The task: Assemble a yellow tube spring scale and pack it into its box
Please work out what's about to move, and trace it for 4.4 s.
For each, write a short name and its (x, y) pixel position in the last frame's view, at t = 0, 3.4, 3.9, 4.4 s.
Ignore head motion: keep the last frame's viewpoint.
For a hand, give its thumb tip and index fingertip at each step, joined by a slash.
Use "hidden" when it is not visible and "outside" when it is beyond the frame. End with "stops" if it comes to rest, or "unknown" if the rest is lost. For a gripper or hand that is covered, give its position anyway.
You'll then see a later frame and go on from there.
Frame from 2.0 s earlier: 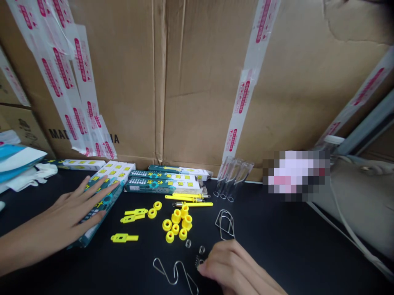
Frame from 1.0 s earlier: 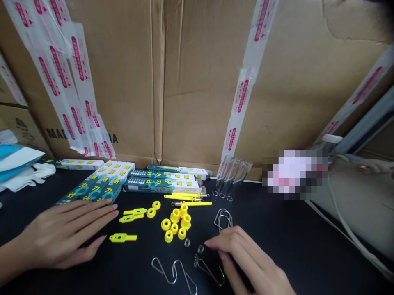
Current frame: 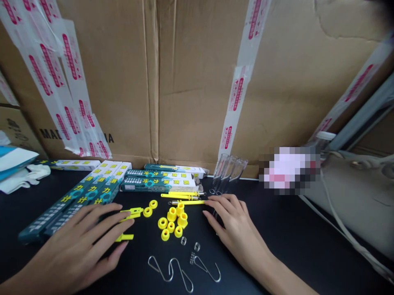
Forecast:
yellow rod with spring: (188, 202) hidden (140, 225) (161, 240)
yellow round cap: (163, 223) (163, 223) (160, 221) (188, 232)
right hand: (207, 211)/(205, 204) (159, 218)/(166, 222) (155, 222)/(158, 219) (186, 236)/(179, 226)

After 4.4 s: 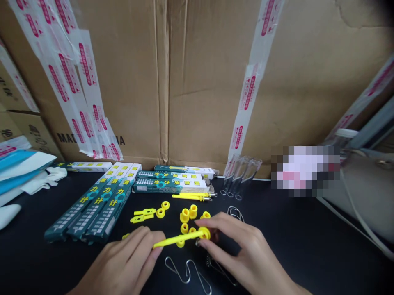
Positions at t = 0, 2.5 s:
yellow rod with spring: (175, 240) (189, 254)
yellow round cap: (204, 234) (178, 255)
left hand: (156, 250)/(168, 240) (167, 258)/(171, 248)

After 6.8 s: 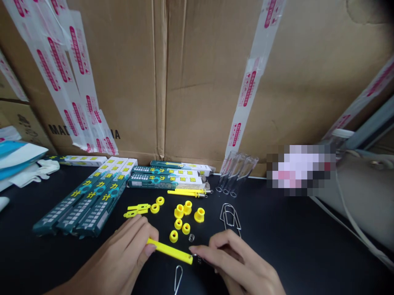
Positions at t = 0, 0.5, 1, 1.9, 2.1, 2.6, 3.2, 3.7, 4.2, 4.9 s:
yellow rod with spring: (163, 247) (159, 266) (167, 263) (168, 281) (171, 274) (162, 284) (163, 292) (161, 274) (163, 268) (161, 250)
metal wire hook: hidden hidden hidden (179, 272) (177, 266) (178, 272) (177, 277) (171, 269) (190, 266) (199, 243)
left hand: (148, 241)/(161, 243) (145, 250)/(148, 276) (146, 259)/(170, 260) outside outside/(160, 294) (179, 286)/outside (174, 294)/outside (178, 278)/(155, 281) (170, 272)/(157, 280) (163, 250)/(165, 251)

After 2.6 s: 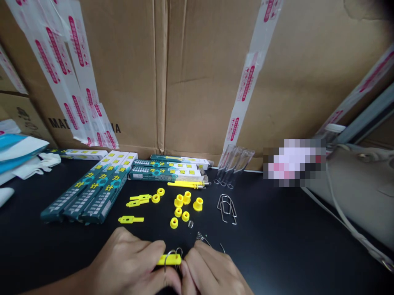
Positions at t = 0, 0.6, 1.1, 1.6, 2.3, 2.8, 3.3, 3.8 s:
yellow rod with spring: (165, 260) (166, 267) (164, 252) (165, 248) (163, 234) (167, 229) (176, 228) (177, 227)
yellow round cap: hidden hidden hidden hidden (148, 238) (151, 234) (162, 232) (163, 229)
metal wire hook: (178, 253) (177, 256) (173, 248) (189, 245) (198, 228) (202, 221) (216, 219) (222, 216)
left hand: (180, 260)/(149, 277) (176, 266)/(153, 273) (179, 253)/(158, 259) (172, 250)/(160, 260) (165, 232)/(167, 235) (161, 232)/(163, 226) (164, 238)/(166, 227) (161, 234)/(169, 222)
right hand: (183, 256)/(187, 286) (182, 263)/(187, 289) (176, 284)/(170, 248) (190, 248)/(183, 252) (206, 224)/(205, 229) (209, 209)/(210, 223) (207, 216)/(223, 224) (205, 217)/(228, 228)

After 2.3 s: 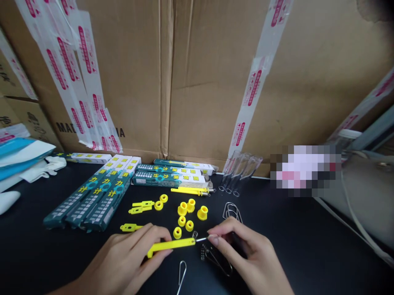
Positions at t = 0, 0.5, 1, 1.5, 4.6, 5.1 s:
yellow rod with spring: (166, 245) (170, 239) (180, 239) (181, 238) (142, 214) (144, 236)
yellow round cap: (151, 250) (153, 244) (166, 242) (166, 239) hidden hidden
metal wire hook: (203, 239) (208, 232) (222, 231) (230, 228) hidden hidden
flat yellow slotted tab: (131, 228) (131, 228) (131, 228) (131, 228) hidden (149, 228)
flat yellow slotted tab: (140, 210) (140, 210) (140, 210) (140, 210) (140, 210) (152, 225)
flat yellow slotted tab: (143, 204) (143, 204) (143, 204) (143, 204) (143, 204) (155, 221)
left hand: (168, 244)/(170, 246) (164, 242)/(166, 236) (167, 249)/(170, 237) (164, 244)/(172, 232) (141, 212)/(145, 195) (149, 228)/(160, 220)
right hand: (211, 236)/(210, 241) (215, 220)/(216, 235) (214, 229)/(231, 237) (211, 229)/(236, 242) unknown

